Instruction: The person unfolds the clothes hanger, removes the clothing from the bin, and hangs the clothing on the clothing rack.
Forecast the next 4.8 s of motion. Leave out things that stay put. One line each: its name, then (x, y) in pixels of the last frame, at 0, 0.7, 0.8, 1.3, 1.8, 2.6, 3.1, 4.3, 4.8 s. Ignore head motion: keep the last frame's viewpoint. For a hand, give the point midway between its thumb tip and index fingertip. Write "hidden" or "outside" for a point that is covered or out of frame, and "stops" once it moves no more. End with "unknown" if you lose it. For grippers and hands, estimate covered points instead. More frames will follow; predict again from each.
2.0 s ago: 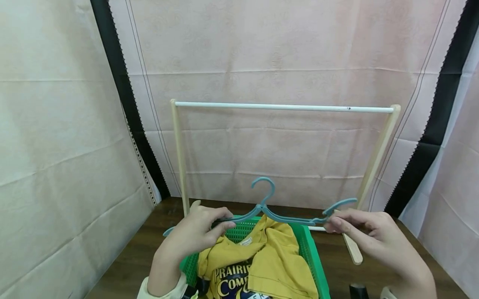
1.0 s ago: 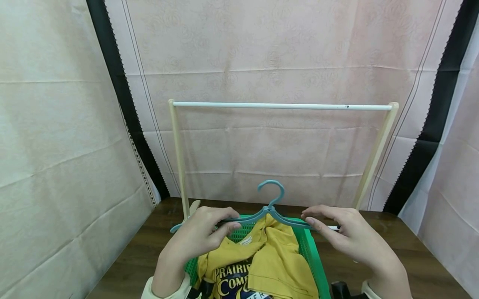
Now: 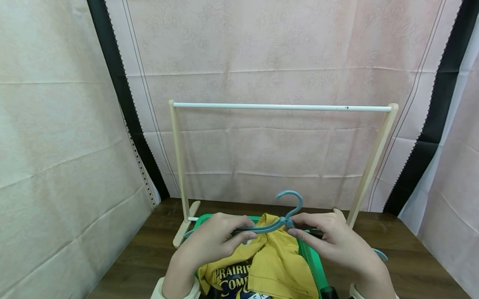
blue plastic clothes hanger: (285, 221) (312, 219) (320, 217) (327, 217) (327, 216) (324, 218) (316, 217) (316, 216) (309, 210)
left hand: (254, 235) (243, 232) (235, 231) (220, 244) (224, 246) (225, 236) (219, 239) (234, 213) (245, 220)
right hand: (288, 230) (310, 226) (317, 225) (325, 223) (324, 223) (322, 224) (315, 224) (314, 221) (308, 218)

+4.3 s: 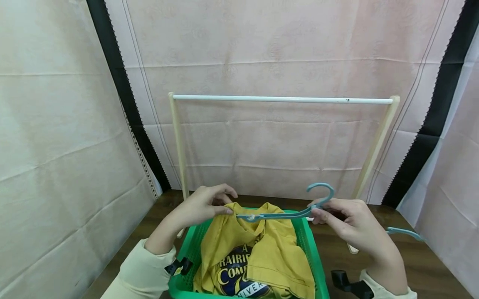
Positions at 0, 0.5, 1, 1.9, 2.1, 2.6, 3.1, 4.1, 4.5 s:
blue plastic clothes hanger: (314, 208) (308, 202) (315, 196) (312, 198) (309, 199) (301, 203) (300, 201) (294, 201) (290, 205)
left hand: (234, 205) (244, 212) (246, 204) (242, 208) (242, 209) (247, 203) (251, 210) (256, 213) (255, 217)
right hand: (313, 213) (307, 210) (312, 205) (309, 205) (308, 206) (302, 209) (300, 207) (291, 206) (288, 209)

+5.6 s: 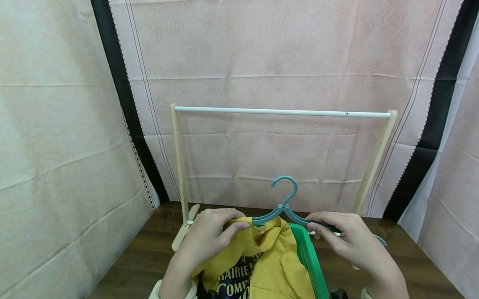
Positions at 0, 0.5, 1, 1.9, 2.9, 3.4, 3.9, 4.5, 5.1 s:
blue plastic clothes hanger: (282, 208) (278, 208) (265, 209) (254, 208) (251, 211) (247, 205) (244, 202) (241, 201) (228, 195)
yellow printed T-shirt: (253, 267) (252, 266) (249, 266) (243, 266) (241, 266) stops
left hand: (248, 224) (248, 226) (248, 226) (245, 220) (248, 218) (244, 213) (241, 207) (238, 208) (227, 202)
right hand: (307, 226) (304, 226) (289, 228) (294, 231) (291, 232) (287, 226) (264, 239) (257, 267) (283, 266)

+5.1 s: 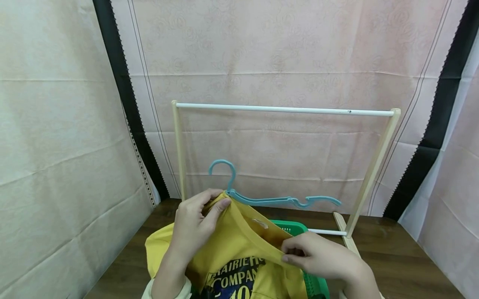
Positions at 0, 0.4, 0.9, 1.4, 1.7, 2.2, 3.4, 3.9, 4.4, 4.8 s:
blue plastic clothes hanger: (230, 193) (222, 189) (215, 188) (215, 193) (216, 195) (230, 202) (250, 206) (248, 204) (251, 205) (255, 206)
yellow printed T-shirt: (239, 264) (242, 264) (247, 261) (250, 259) (250, 260) (253, 261) (258, 273) stops
left hand: (228, 199) (221, 196) (213, 195) (213, 199) (213, 202) (227, 209) (247, 214) (246, 213) (248, 213) (252, 215)
right hand: (284, 264) (294, 248) (312, 234) (325, 230) (326, 230) (320, 224) (297, 221) (310, 231) (305, 227) (295, 223)

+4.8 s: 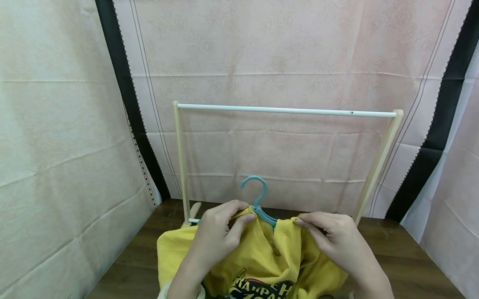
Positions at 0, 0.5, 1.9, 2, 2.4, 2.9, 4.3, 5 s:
blue plastic clothes hanger: (256, 208) (265, 213) (275, 223) (275, 224) (274, 221) (275, 218) (277, 211) (270, 214)
left hand: (253, 216) (261, 219) (265, 238) (267, 236) (270, 230) (271, 222) (242, 219) (244, 229)
right hand: (296, 224) (287, 227) (283, 234) (280, 234) (278, 238) (279, 234) (307, 233) (303, 232)

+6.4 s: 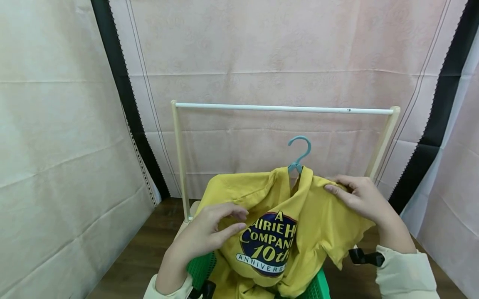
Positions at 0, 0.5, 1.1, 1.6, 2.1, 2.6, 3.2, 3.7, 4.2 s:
blue plastic clothes hanger: (295, 166) (303, 139) (303, 124) (301, 125) (299, 129) stops
yellow printed T-shirt: (275, 238) (278, 215) (279, 203) (278, 205) (279, 207) stops
left hand: (245, 223) (243, 227) (244, 230) (246, 232) (247, 234) (249, 235) (249, 236) (240, 227) (237, 207)
right hand: (324, 187) (332, 160) (331, 142) (328, 144) (326, 148) (324, 144) (314, 151) (301, 189) (299, 206)

